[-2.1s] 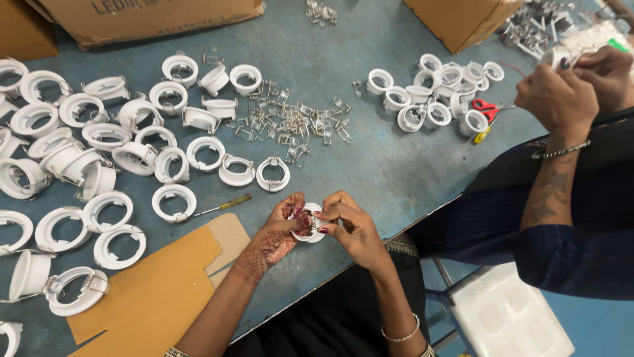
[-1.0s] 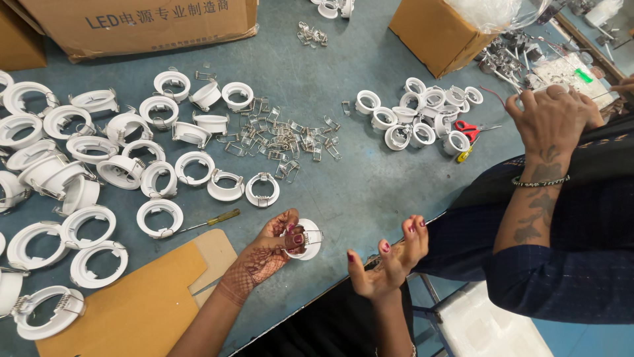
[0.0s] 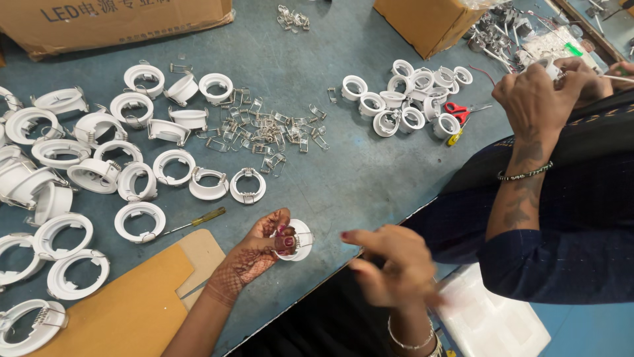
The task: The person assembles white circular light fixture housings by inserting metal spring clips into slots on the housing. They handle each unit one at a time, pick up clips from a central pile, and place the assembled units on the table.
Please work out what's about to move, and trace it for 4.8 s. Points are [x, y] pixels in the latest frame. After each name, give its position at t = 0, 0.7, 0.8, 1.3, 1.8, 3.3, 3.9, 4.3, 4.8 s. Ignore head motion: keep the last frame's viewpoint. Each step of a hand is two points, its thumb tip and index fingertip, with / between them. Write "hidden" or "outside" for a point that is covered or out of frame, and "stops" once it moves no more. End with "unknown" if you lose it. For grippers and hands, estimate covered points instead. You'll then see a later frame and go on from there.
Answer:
white circular light housing: [293, 240] [292, 237] [293, 238] [297, 242] [293, 234] [296, 241] [292, 223] [311, 234] [309, 234]
metal spring clip: [301, 239] [301, 238] [302, 239] [304, 244] [300, 231] hidden [306, 220] [324, 231] [323, 231]
left hand: [290, 241]/[278, 230] [295, 243]/[291, 199] [296, 242]/[292, 193] [297, 246]/[292, 195] [289, 233]/[290, 198] [294, 244]/[293, 207] [287, 232]/[277, 194] [305, 244]/[299, 207] [298, 238]/[296, 206]
right hand: [365, 266]/[473, 235] [314, 247]/[307, 230] [314, 251]/[307, 232] [316, 248]/[310, 238] [539, 85]/[504, 74] [502, 195]/[483, 181] [346, 224]/[350, 223] [343, 223]/[347, 225] [340, 228]/[345, 229]

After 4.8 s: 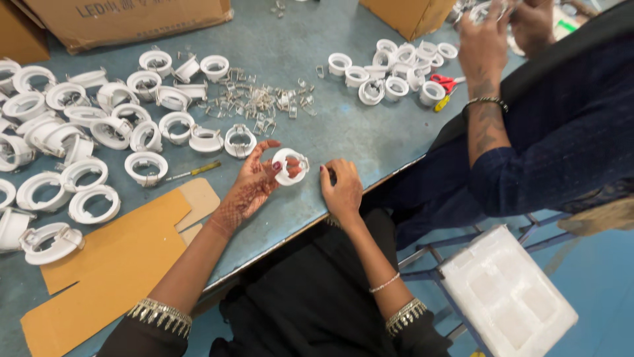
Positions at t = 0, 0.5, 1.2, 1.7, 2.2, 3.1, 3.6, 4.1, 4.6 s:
white circular light housing: [289, 167] [283, 172] [291, 180] [290, 182] [282, 178] [235, 195] [253, 180] [255, 183] [303, 146]
metal spring clip: [302, 164] [297, 172] [304, 182] [304, 186] [296, 181] [273, 187] [260, 190] [264, 191] hidden
left hand: [277, 164]/[278, 145] [271, 165]/[274, 147] [282, 171]/[286, 151] [282, 171]/[287, 152] [273, 166]/[277, 149] [228, 179]/[232, 167] [247, 161]/[250, 152] [249, 162]/[253, 153] [291, 149]/[291, 139]
right hand: [321, 168]/[326, 170] [323, 171]/[325, 175] [336, 215]/[327, 215] [308, 221]/[295, 233] [309, 214]/[299, 217] [458, 25]/[452, 38] [477, 24]/[476, 46] [451, 33]/[439, 46] [319, 155]/[317, 149]

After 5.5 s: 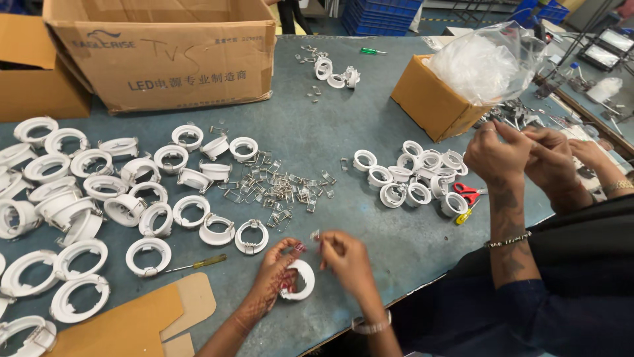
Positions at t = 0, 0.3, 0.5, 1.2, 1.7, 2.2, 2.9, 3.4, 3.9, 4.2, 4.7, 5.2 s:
white circular light housing: [297, 280] [301, 290] [304, 293] [301, 295] [300, 267] [312, 293] [307, 262] [303, 276] [302, 277] [305, 283] [309, 286] [310, 283]
metal spring clip: [316, 236] [316, 263] [316, 269] [315, 269] [336, 252] [321, 241] [340, 231] [320, 291] [318, 297] [318, 307] stops
left hand: [299, 249]/[300, 249] [314, 263]/[311, 269] [314, 265]/[313, 275] [311, 261]/[312, 268] [288, 250]/[294, 247] [294, 252]/[313, 251] [295, 252]/[308, 244] [292, 253]/[315, 266] [318, 271]/[316, 277] [325, 288]/[317, 283] [327, 297]/[319, 286] [329, 293]/[320, 283]
right hand: [326, 244]/[319, 243] [320, 268]/[320, 263] [319, 271]/[321, 270] [320, 280]/[317, 271] [337, 265]/[327, 259] [318, 252]/[314, 244] [335, 240]/[333, 229] [326, 296]/[318, 296] [326, 297]/[315, 300] [323, 303]/[316, 307] [322, 302]/[315, 303] [323, 304]/[315, 299]

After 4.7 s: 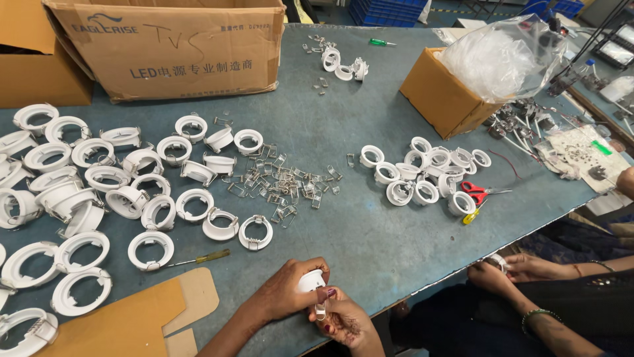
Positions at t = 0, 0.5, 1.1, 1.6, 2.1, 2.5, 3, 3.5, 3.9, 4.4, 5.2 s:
white circular light housing: [312, 283] [313, 280] [313, 282] [312, 281] [311, 281] [314, 283] [319, 283] [316, 278] [315, 278] [314, 278] [304, 272]
metal spring clip: [321, 308] [321, 307] [323, 309] [319, 309] [317, 308] [319, 309] [327, 307] [324, 300] [325, 302] [319, 302] [313, 294]
left hand: [330, 295]/[322, 283] [333, 291]/[323, 280] [334, 289]/[325, 284] [334, 289]/[324, 282] [331, 290]/[322, 286] [332, 293]/[326, 286] [338, 292]/[333, 290] [335, 282]/[327, 265] [335, 280]/[330, 265] [333, 277]/[330, 262] [324, 271]/[322, 254]
right hand: [324, 297]/[316, 298] [324, 299]/[316, 293] [325, 295]/[317, 294] [325, 298]/[318, 296] [325, 293]/[318, 297] [325, 295]/[321, 289] [326, 299]/[323, 292] [327, 290]/[320, 287] [328, 296]/[320, 289] [400, 236]/[374, 211] [347, 275]/[330, 286]

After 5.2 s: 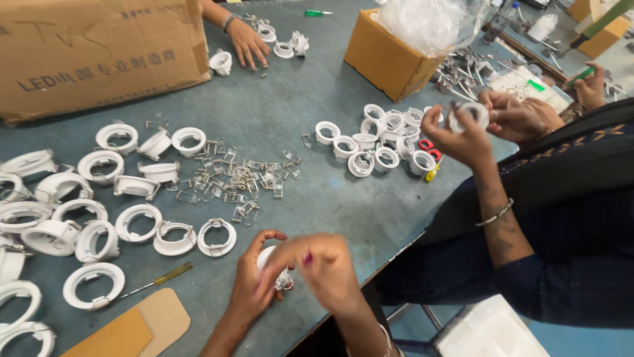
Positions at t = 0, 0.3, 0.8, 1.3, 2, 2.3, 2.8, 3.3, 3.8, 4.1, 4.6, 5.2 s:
white circular light housing: [270, 263] [269, 261] [267, 262] [270, 265] [259, 267] [266, 268] [255, 271] [276, 268] [271, 266] [269, 269] [271, 269] [283, 272]
metal spring clip: [284, 283] [282, 278] [282, 279] [284, 282] [273, 284] [280, 284] [272, 292] [290, 293] [286, 291] [285, 292] [288, 294] [298, 301]
left hand: [290, 257]/[286, 239] [284, 251]/[281, 240] [286, 253]/[282, 243] [288, 256]/[284, 245] [279, 257]/[275, 245] [282, 258]/[277, 245] [273, 265]/[268, 249] [293, 267]/[287, 245] [289, 261]/[282, 236] [286, 262]/[278, 240] [288, 263]/[280, 245] [304, 273]/[295, 256]
right hand: [311, 256]/[297, 271] [328, 228]/[318, 248] [321, 236]/[313, 254] [317, 238]/[309, 255] [412, 233]/[466, 203] [298, 272]/[290, 262] [280, 280]/[270, 284] [300, 264]/[293, 263] [473, 122]/[552, 89] [299, 267]/[292, 266] [293, 283]/[287, 280] [303, 282]/[299, 293]

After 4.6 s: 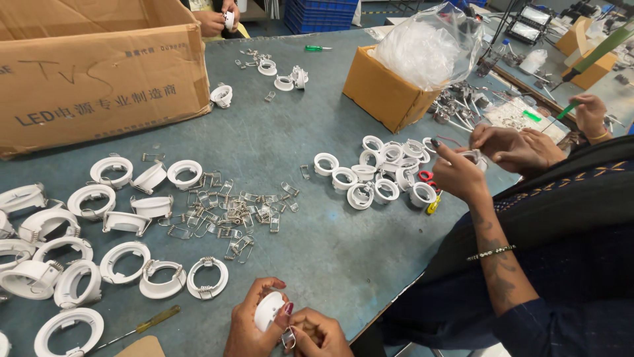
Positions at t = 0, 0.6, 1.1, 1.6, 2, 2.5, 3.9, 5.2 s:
white circular light housing: [270, 311] [283, 317] [287, 323] [283, 324] [285, 322] [286, 322] [274, 310] [280, 313]
metal spring clip: [288, 338] [298, 347] [301, 353] [297, 353] [302, 347] [304, 348] [288, 337] [295, 340]
left hand: [288, 306]/[280, 285] [305, 319]/[295, 298] [308, 328]/[299, 308] [308, 329]/[296, 313] [307, 326]/[296, 311] [306, 327]/[295, 313] [295, 308]/[286, 303] [300, 313]/[290, 306]
right hand: [294, 326]/[286, 322] [303, 325]/[299, 338] [308, 334]/[303, 335] [435, 182]/[434, 182] [464, 140]/[466, 148] [479, 125]/[484, 143] [475, 130]/[476, 144] [319, 242]/[336, 194]

